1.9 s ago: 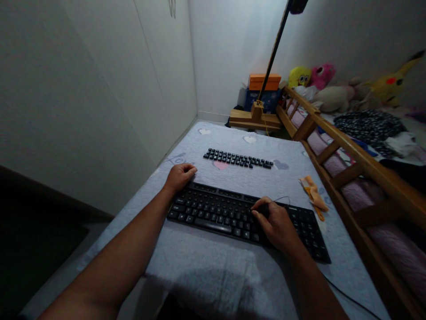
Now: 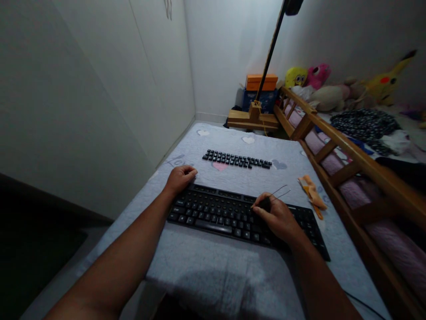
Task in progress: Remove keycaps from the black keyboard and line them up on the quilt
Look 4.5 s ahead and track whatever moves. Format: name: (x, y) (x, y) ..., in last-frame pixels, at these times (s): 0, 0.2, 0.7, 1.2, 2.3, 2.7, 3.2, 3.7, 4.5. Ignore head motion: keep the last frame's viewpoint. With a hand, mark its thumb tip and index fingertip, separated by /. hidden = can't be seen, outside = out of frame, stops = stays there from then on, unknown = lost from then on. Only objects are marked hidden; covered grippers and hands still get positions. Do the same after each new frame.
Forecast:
wire keycap puller with black handle: (265, 204) (265, 203) (265, 206) (265, 205) (265, 199) (265, 202) (256, 208) (257, 209) (247, 210)
left hand: (198, 172)/(197, 175) (198, 172)/(197, 175) (198, 172)/(197, 175) (198, 173)/(197, 175) (198, 173)/(198, 176) (207, 177)/(207, 172) (236, 212)/(238, 201) stops
right hand: (256, 208)/(256, 206) (255, 208)/(256, 206) (256, 210)/(256, 209) (257, 208)/(256, 207) (255, 204)/(256, 203) (254, 202)/(254, 202) (246, 208)/(245, 206) (247, 210)/(245, 207) (242, 211)/(237, 204)

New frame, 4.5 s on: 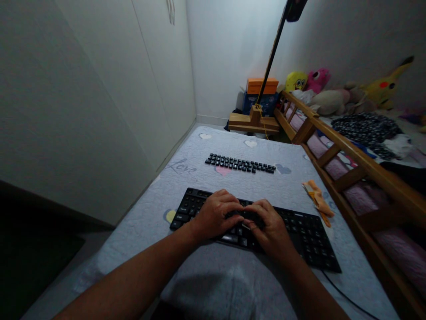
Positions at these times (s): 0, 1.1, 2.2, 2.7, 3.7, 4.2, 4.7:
wire keycap puller with black handle: (254, 218) (267, 171) (264, 172) (263, 172) (263, 170) (298, 168) (290, 214)
black keycap: (242, 214) (259, 172) stops
left hand: (244, 218)/(245, 211) (199, 175)/(198, 178) stops
right hand: (248, 219)/(243, 211) (262, 175)/(259, 171) (260, 174)/(258, 171) (260, 173)/(258, 171) (261, 171)/(257, 171) (302, 160)/(287, 164) (280, 214)/(275, 213)

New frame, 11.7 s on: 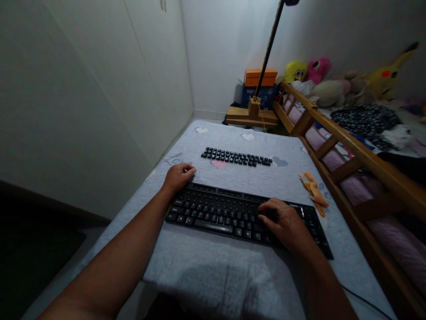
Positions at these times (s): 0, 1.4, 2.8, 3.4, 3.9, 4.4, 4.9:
wire keycap puller with black handle: (270, 213) (267, 199) (275, 194) (259, 201) (260, 205) (262, 205) (257, 206)
left hand: (195, 170)/(195, 173) (195, 171)/(195, 172) (203, 174)/(203, 168) (240, 213)/(242, 201) (240, 208)/(241, 203) (240, 206)/(240, 201) (242, 204)/(243, 198)
right hand: (262, 215)/(259, 213) (258, 207)/(257, 209) (262, 200)/(260, 200) (247, 204)/(245, 205) (246, 206)/(245, 207) (255, 201)/(251, 204) (252, 204)/(243, 197)

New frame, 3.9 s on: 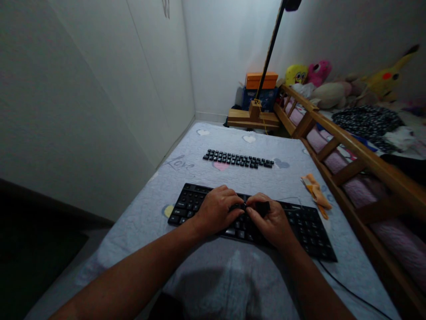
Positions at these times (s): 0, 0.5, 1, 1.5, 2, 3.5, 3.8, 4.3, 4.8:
wire keycap puller with black handle: (262, 207) (265, 207) (260, 208) (269, 191) (269, 167) (267, 166) (266, 166) (267, 166) (297, 172)
black keycap: (244, 206) (245, 203) (246, 202) (254, 188) (262, 167) stops
left hand: (242, 210)/(243, 205) (243, 208)/(242, 203) (244, 206)/(245, 200) (232, 194)/(233, 178) (198, 170)/(198, 169) (201, 173)/(200, 172) stops
right hand: (249, 208)/(248, 209) (258, 203)/(253, 206) (255, 207)/(245, 200) (259, 191)/(256, 188) (265, 169)/(263, 167) (264, 169)/(261, 166) (263, 169)/(260, 166) (264, 169)/(261, 167) (300, 164)/(285, 168)

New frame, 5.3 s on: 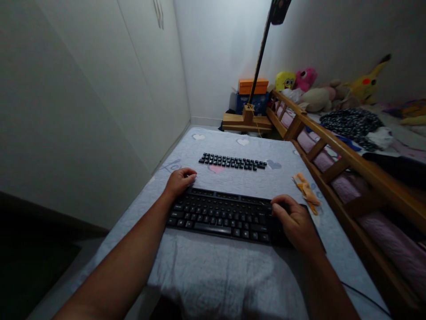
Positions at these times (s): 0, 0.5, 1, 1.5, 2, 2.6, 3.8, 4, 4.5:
wire keycap puller with black handle: (283, 207) (283, 212) (283, 216) (289, 224) (282, 227) (273, 235) (279, 235) (280, 233) (271, 237)
right hand: (274, 205)/(272, 206) (275, 210)/(272, 212) (275, 214)/(269, 212) (275, 217)/(277, 222) (269, 221)/(271, 225) (262, 227)/(266, 232) (270, 231)/(266, 230) (272, 230)/(267, 231) (264, 229)/(263, 233)

